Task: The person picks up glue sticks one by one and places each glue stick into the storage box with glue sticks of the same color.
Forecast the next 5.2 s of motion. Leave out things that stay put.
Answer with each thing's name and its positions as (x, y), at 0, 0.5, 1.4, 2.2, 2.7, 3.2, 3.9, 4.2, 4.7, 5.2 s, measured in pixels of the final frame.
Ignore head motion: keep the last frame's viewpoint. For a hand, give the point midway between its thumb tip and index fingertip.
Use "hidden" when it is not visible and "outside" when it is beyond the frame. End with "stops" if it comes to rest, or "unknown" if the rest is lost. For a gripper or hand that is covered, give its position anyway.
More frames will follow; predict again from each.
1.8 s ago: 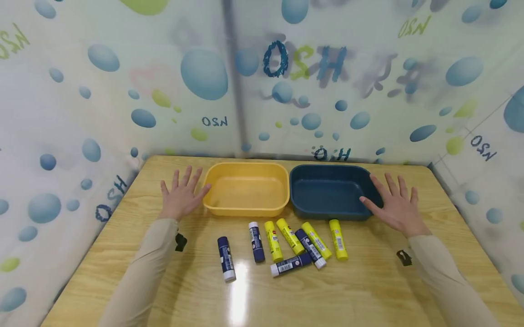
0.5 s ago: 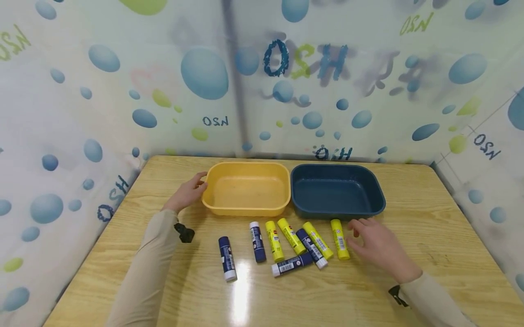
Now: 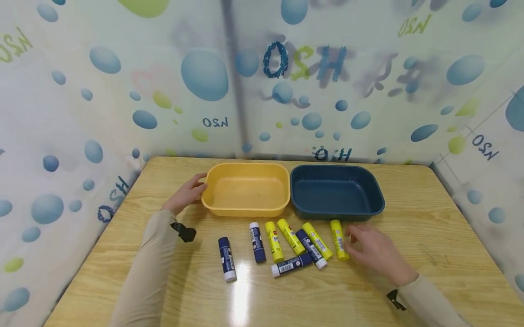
yellow glue stick: (339, 240) (339, 240) (336, 240) (334, 240) (335, 240) (338, 243) (337, 232) (337, 221) (329, 203) (323, 190)
right hand: (341, 243) (339, 242) (336, 242) (333, 241) (329, 235) (330, 237) (328, 225) (328, 214) (321, 196) (316, 184)

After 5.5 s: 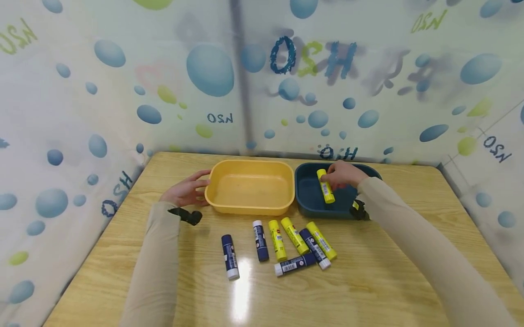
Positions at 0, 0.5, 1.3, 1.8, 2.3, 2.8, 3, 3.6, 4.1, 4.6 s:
yellow glue stick: (326, 186) (324, 194) (311, 193) (304, 193) stops
right hand: (320, 181) (317, 190) (312, 184) (310, 192) (312, 208) (321, 237) (322, 244) (316, 241) stops

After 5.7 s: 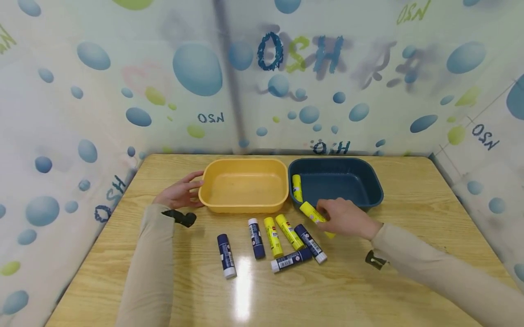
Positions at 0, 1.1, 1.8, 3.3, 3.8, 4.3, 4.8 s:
yellow glue stick: (318, 220) (320, 192) (326, 179) (307, 190) stops
right hand: (314, 223) (317, 194) (322, 181) (302, 191) (300, 185) (299, 191) (306, 199)

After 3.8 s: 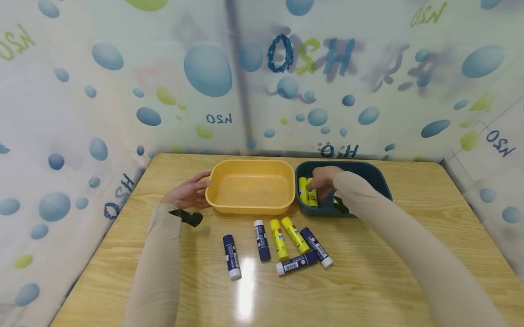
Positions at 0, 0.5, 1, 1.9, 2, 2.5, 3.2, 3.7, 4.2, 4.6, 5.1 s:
navy glue stick with white base: (317, 247) (317, 247) (317, 247) (317, 247) (317, 247) (317, 247) (317, 247) (320, 242) (317, 240) (315, 237) (310, 229)
right hand: (307, 188) (306, 194) (313, 202) (313, 230) (312, 235) (314, 247) (311, 248) (314, 244) (312, 241) (311, 238) (305, 229)

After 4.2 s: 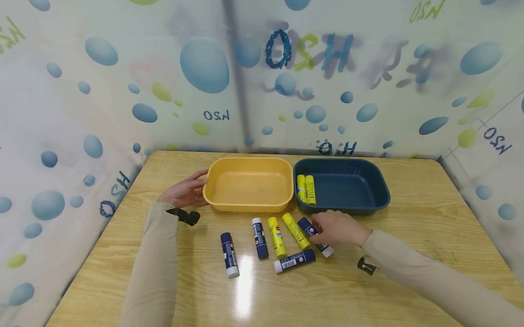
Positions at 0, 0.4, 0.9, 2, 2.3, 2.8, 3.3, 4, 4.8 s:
navy glue stick with white base: (315, 237) (313, 234) (308, 226) (289, 195) (286, 188) (279, 179) (276, 178) (276, 184) (277, 188)
right hand: (310, 238) (309, 235) (302, 227) (285, 197) (281, 189) (276, 180) (272, 178) stops

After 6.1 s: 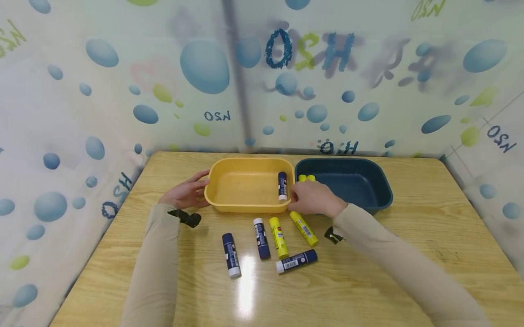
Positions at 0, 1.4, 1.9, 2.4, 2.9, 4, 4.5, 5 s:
yellow glue stick: (304, 228) (303, 227) (302, 227) (304, 230) (306, 230) (313, 222) (317, 218) (324, 211)
right hand: (288, 208) (300, 232) (302, 232) (303, 235) (305, 235) (313, 229) (316, 221) (324, 217)

